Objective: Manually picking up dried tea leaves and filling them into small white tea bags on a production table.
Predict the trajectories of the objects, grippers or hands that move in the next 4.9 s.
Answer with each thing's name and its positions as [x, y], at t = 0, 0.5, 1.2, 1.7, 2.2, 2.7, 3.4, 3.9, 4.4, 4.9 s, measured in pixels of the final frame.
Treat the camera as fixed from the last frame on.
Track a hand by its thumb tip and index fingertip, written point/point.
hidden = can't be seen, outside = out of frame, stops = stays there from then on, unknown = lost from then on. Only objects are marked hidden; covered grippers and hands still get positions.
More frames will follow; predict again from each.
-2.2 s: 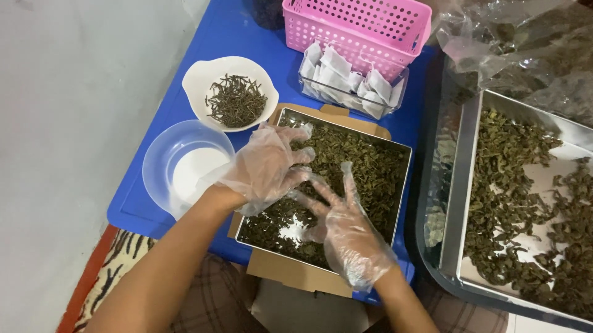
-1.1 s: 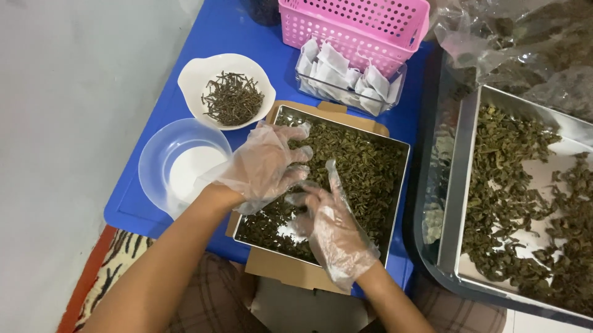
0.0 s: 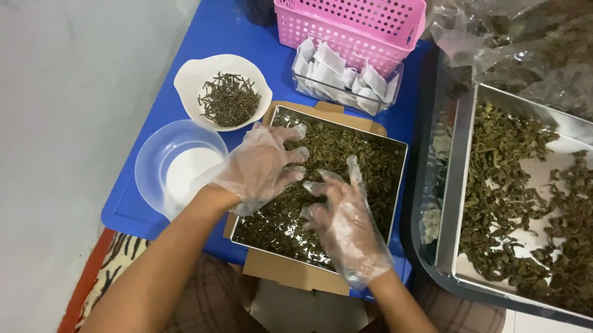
left hand: [266, 125]/[301, 135] [273, 127]/[301, 134] [305, 180]/[312, 153] [341, 248]/[361, 213] [352, 261]/[377, 218] [315, 235]/[342, 207] [324, 172]/[338, 165] [345, 186]/[346, 164] [368, 207]/[358, 207] [357, 212]/[347, 215]
right hand: [324, 201]/[323, 174] [313, 221]/[347, 159] [349, 207]/[348, 175] [408, 210]/[411, 176] [446, 236]/[449, 197] [458, 238]/[467, 197] [441, 236]/[445, 198] [438, 263]/[436, 198] [423, 245]/[439, 196] [379, 214]/[379, 204]

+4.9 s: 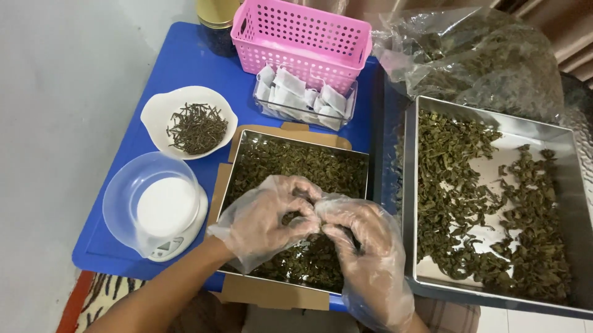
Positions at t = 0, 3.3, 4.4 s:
left hand: [313, 223]/[310, 228] [274, 212]/[299, 194] [272, 216]/[286, 208]
right hand: [327, 224]/[324, 214] [345, 204]/[357, 200] [353, 219]/[355, 179]

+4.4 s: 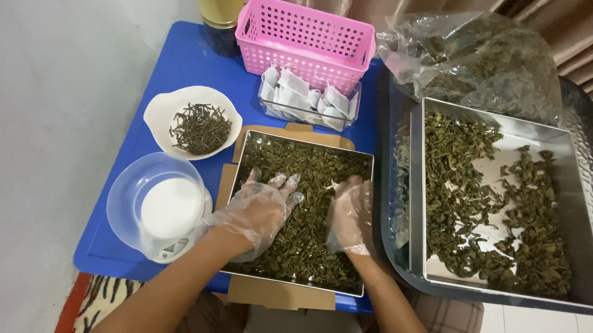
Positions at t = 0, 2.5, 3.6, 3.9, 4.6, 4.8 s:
left hand: [279, 218]/[293, 211] [279, 173]/[274, 142] [284, 212]/[290, 189] [290, 217]/[296, 169] [281, 210]/[285, 191] [278, 210]/[287, 188]
right hand: [361, 222]/[363, 182] [315, 199]/[350, 172] [337, 214]/[340, 186] [312, 199]/[334, 168] [353, 220]/[350, 198] [360, 217]/[346, 203]

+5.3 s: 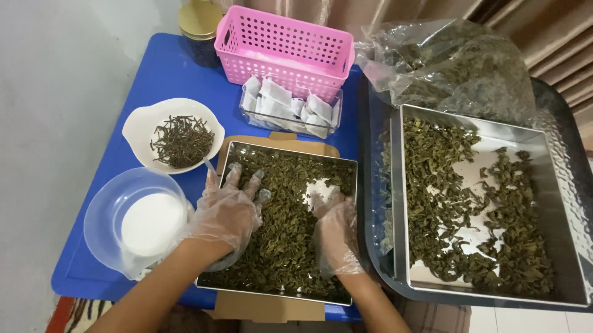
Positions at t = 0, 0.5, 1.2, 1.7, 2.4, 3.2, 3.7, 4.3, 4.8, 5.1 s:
left hand: [260, 223]/[269, 197] [250, 218]/[270, 189] [249, 214]/[269, 188] [244, 215]/[262, 195] [244, 203]/[268, 182] [266, 218]/[266, 179] [266, 220]/[268, 182] [263, 222]/[266, 184] [267, 216]/[268, 181] [264, 221]/[267, 184]
right hand: [330, 211]/[342, 201] [307, 190]/[312, 192] [293, 198]/[299, 191] [307, 198]/[306, 194] [311, 198]/[313, 200] [288, 217]/[312, 182] [313, 196]/[335, 178] [336, 199]/[331, 185] [335, 195]/[343, 184] [341, 197]/[342, 174]

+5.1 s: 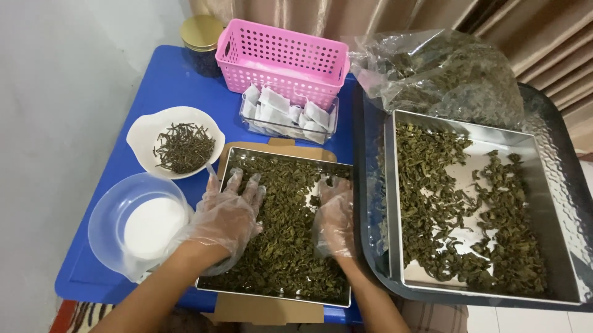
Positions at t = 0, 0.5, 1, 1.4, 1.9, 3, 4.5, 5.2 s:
right hand: [337, 202]/[338, 180] [341, 227]/[318, 200] [327, 225]/[316, 200] [312, 245]/[306, 195] [312, 222]/[308, 182] [321, 207]/[304, 176] [333, 198]/[311, 185] [335, 213]/[355, 172]

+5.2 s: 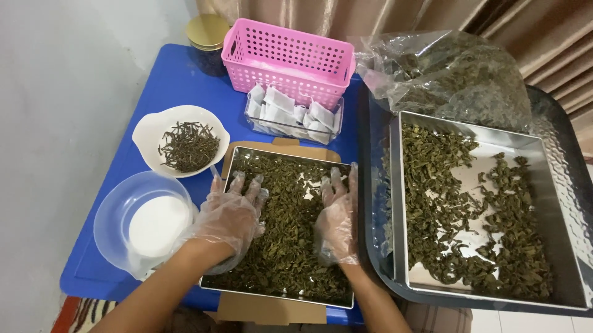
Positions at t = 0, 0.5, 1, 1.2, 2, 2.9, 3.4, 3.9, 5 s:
left hand: [265, 226]/[268, 194] [263, 225]/[266, 188] [267, 222]/[266, 190] [281, 212]/[277, 192] [295, 165]/[294, 168] [288, 192]/[293, 195] [291, 204]/[289, 205] [294, 202]/[294, 200] [194, 138]/[194, 140]
right hand: [338, 214]/[358, 173] [320, 209]/[347, 159] [331, 204]/[318, 180] [331, 199]/[332, 175] [337, 192]/[341, 182] [323, 205]/[311, 202] [311, 213]/[311, 195] [320, 214]/[317, 216] [310, 214]/[305, 210]

